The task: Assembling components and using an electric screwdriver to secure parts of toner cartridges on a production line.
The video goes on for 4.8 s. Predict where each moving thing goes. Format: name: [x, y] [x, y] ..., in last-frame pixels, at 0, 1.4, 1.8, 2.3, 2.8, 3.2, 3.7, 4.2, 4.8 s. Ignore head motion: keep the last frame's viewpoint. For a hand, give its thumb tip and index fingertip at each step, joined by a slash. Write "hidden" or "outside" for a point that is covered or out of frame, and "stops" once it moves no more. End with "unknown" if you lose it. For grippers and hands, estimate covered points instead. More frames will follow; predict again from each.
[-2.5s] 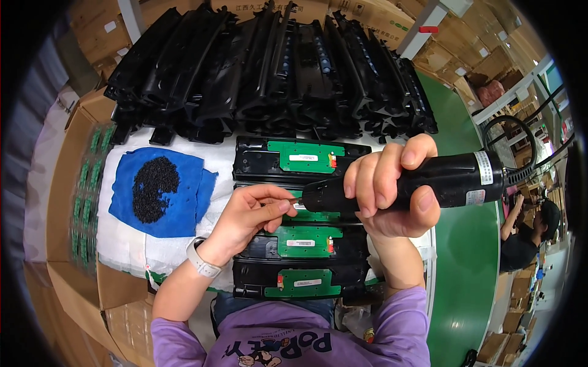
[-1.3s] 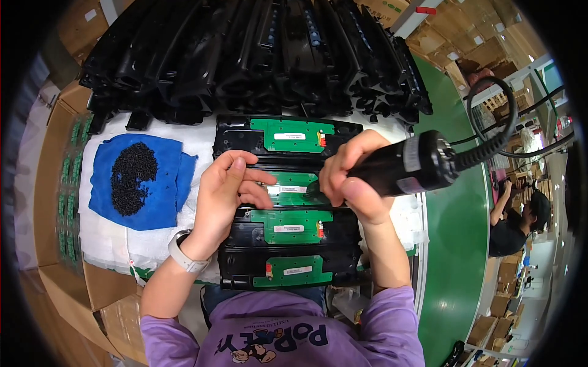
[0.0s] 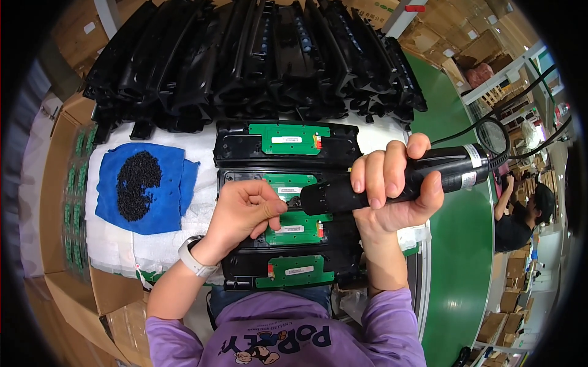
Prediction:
black electric screwdriver: [400, 180] [396, 188] [404, 177] [398, 158] [386, 137] [362, 131] [406, 153] [405, 172] [358, 140]
left hand: [283, 204]/[277, 208] [259, 170]/[260, 172] [287, 205]/[284, 203] [273, 189]/[277, 185] [242, 167]/[251, 164] [249, 166]/[262, 166] [260, 173]/[265, 179] [279, 195]/[277, 196] [224, 155]/[226, 149]
right hand: [444, 179]/[417, 149] [373, 214]/[361, 176] [451, 177]/[425, 149] [415, 144]/[398, 124] [348, 137]/[350, 121] [314, 140]/[327, 129] [379, 157]/[368, 131] [436, 164]/[418, 139] [332, 144]/[318, 121]

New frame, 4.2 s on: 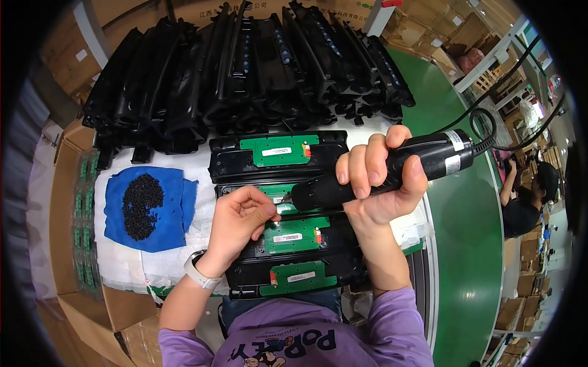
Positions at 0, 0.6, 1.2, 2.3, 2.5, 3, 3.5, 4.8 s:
black electric screwdriver: [386, 171] [331, 147] [267, 201] [346, 156] [368, 159] [370, 170] [398, 163] [447, 185]
black panel with green circuit board: [282, 197] [282, 197] [282, 197] [282, 197] [282, 197] [282, 197] [285, 200] [284, 181]
left hand: [273, 205]/[271, 206] [218, 173]/[219, 166] [212, 172]/[208, 170] [252, 193]/[267, 189] [264, 203]/[273, 202] [274, 220]/[273, 214] [275, 222]/[273, 211] [270, 191]/[268, 185]
right hand: [417, 159]/[395, 136] [305, 154]/[293, 133] [225, 223]/[223, 204] [378, 149]/[344, 124] [405, 141]/[375, 120] [401, 155]/[367, 133] [365, 175]/[359, 153] [481, 188]/[469, 168]

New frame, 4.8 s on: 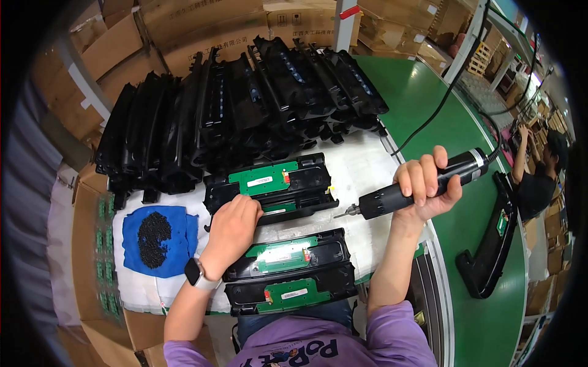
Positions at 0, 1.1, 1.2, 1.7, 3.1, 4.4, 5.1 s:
black electric screwdriver: [423, 185] [419, 177] [419, 177] [419, 179] [357, 172] [283, 154] [288, 140]
black panel with green circuit board: [274, 207] [268, 176] stops
black panel with green circuit board: [286, 255] [286, 255] [286, 255] [281, 230] [279, 223] stops
black panel with green circuit board: [289, 290] [289, 290] [289, 290] [291, 265] [286, 257] stops
left hand: [260, 218]/[257, 212] [276, 246]/[276, 209] [282, 273]/[283, 227] [295, 289]/[291, 243] [182, 208]/[191, 205] [252, 224]/[258, 218] [243, 216]/[250, 211]
right hand: [462, 180]/[445, 162] [447, 168]/[428, 149] [448, 167]/[429, 148] [455, 166]/[436, 148] [380, 168]/[349, 139] [292, 156]/[265, 136] [266, 145]/[261, 135]

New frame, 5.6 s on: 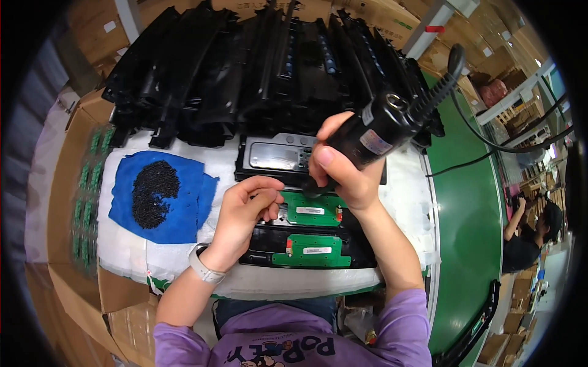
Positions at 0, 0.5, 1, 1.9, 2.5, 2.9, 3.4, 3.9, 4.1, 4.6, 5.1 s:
black electric screwdriver: [360, 142] [350, 140] [411, 158] [400, 161] [361, 146] [316, 149] [430, 152] [433, 161] [419, 157] [363, 157] [319, 176]
left hand: [274, 191]/[282, 186] [276, 187]/[284, 184] [284, 196]/[290, 189] [287, 207]/[291, 196] [262, 179]/[274, 180] [261, 181]/[271, 184] [275, 193]/[276, 190] [279, 203]/[283, 204] [281, 207]/[282, 212] [268, 182]/[283, 192] [261, 177]/[274, 178]
right hand: [318, 152]/[326, 132] [310, 150]/[319, 141] [434, 150]/[407, 123] [424, 136]/[403, 119] [317, 164]/[323, 147] [284, 176]/[296, 163] [403, 154]/[390, 131] [407, 159]/[392, 137] [396, 150]/[381, 129] [320, 174]/[322, 156] [280, 212]/[289, 182]

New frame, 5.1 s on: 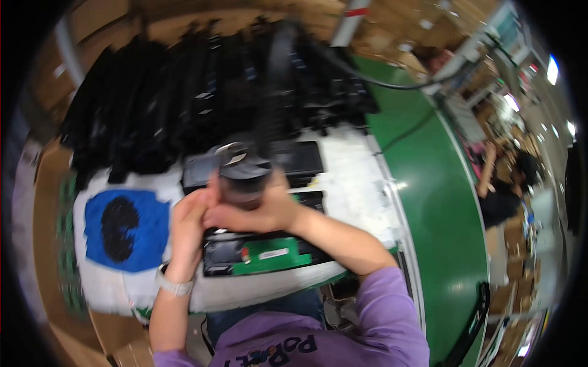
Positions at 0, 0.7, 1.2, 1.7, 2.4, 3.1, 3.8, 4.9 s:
black electric screwdriver: [243, 179] [332, 135] [344, 138] [327, 140] [315, 142] [294, 141] [319, 190] [342, 176]
left hand: [204, 193]/[217, 191] [210, 197]/[219, 206] [217, 204]/[223, 217] [219, 210]/[220, 216] [212, 201]/[220, 197] [222, 203]/[227, 207] [225, 208]/[246, 206] [255, 237]/[249, 235]
right hand: [216, 220]/[217, 191] [294, 148]/[283, 131] [311, 140]/[296, 123] [297, 142]/[284, 127] [281, 153]/[284, 141] [257, 159]/[271, 158] [323, 195]/[299, 171] [332, 167]/[322, 151]

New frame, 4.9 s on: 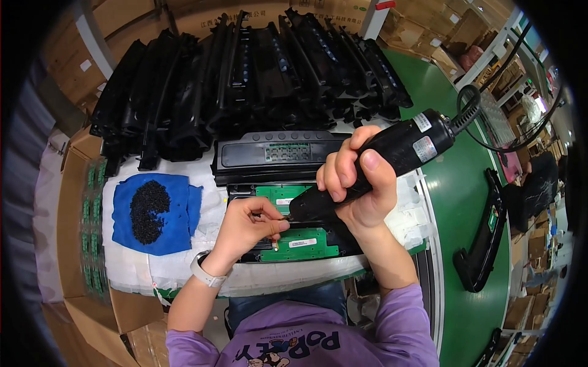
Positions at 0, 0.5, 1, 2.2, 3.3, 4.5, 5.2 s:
black electric screwdriver: [375, 163] [373, 140] [355, 138] [374, 160] [343, 158] [369, 158] [372, 153]
left hand: [285, 225]/[280, 221] [261, 195]/[266, 194] [246, 182]/[258, 185] [277, 213]/[279, 206] [262, 192]/[264, 186] [282, 218]/[284, 213] [245, 184]/[255, 180]
right hand: [366, 154]/[356, 139] [364, 128]/[351, 122] [315, 148]/[322, 138] [394, 145]/[370, 132] [296, 175]/[306, 158] [385, 138]/[368, 126] [335, 167]/[337, 149]

